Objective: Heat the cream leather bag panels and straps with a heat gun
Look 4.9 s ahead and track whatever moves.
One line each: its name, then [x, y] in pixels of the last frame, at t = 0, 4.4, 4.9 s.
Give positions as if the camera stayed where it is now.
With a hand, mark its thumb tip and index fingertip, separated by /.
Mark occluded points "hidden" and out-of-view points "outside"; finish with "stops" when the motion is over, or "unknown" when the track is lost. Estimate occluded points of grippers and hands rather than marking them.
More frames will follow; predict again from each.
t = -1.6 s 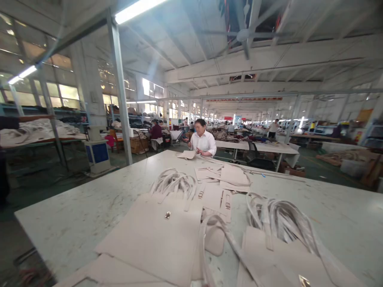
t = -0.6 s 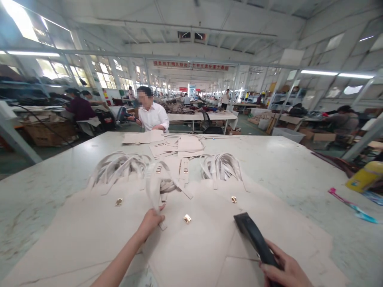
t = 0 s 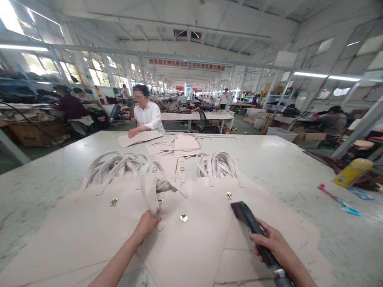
cream bag panel with strap and gold clasp: [184, 243] [96, 226] [96, 226]
cream bag panel with strap and gold clasp: [251, 215] [237, 213] [236, 224]
left hand: [159, 217]/[162, 208] [199, 225]/[191, 205] [200, 223]/[196, 199]

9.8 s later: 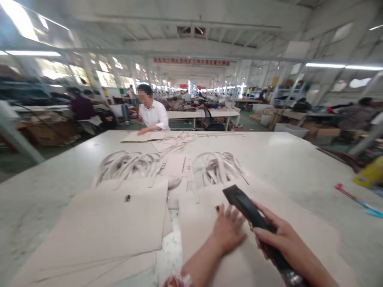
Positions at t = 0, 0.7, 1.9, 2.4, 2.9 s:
black handheld tool with hose: [253, 217] [333, 281] outside outside outside
right hand: [258, 234]/[253, 207] [332, 286]/[329, 265] outside unknown

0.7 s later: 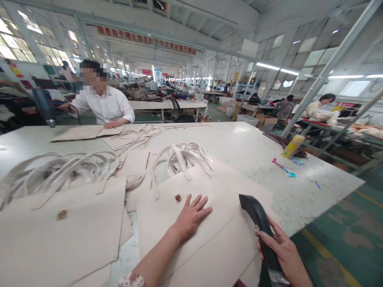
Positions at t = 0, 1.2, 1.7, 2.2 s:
black handheld tool with hose: [263, 231] [280, 243] [267, 243] [255, 243]
left hand: [202, 215]/[213, 210] [234, 220]/[231, 223] [229, 202]/[233, 204] [225, 212]/[234, 209]
right hand: [262, 236]/[263, 220] [282, 261]/[283, 240] unknown

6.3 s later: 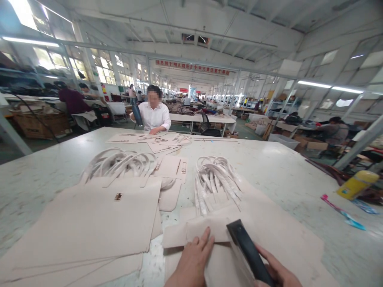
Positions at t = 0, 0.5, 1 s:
black handheld tool with hose: hidden [244, 234] [203, 220]
left hand: [199, 281]/[214, 239] [211, 283]/[214, 242] [216, 271]/[216, 249]

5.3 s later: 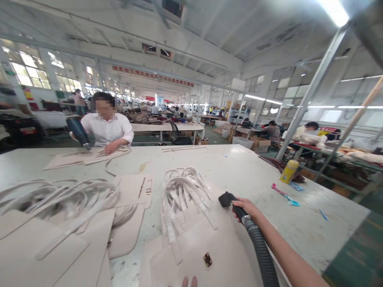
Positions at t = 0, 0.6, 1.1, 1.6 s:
black handheld tool with hose: [235, 206] [221, 242] [162, 258] [166, 258]
right hand: [234, 199]/[231, 201] [221, 250]/[219, 228] [164, 270]/[158, 247] [163, 270]/[163, 247]

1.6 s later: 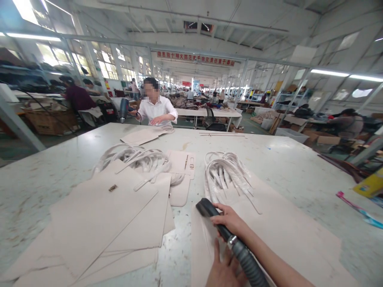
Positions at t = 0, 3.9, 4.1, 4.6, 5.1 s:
black handheld tool with hose: [213, 214] [295, 266] [282, 249] [268, 248] [244, 231]
left hand: [249, 280]/[252, 263] [232, 267]/[247, 241] [233, 270]/[247, 241] [248, 272]/[252, 248] [246, 285]/[254, 271]
right hand: [213, 221]/[209, 206] outside/[295, 260] [281, 253]/[277, 232] [281, 275]/[267, 236] [250, 246]/[240, 218]

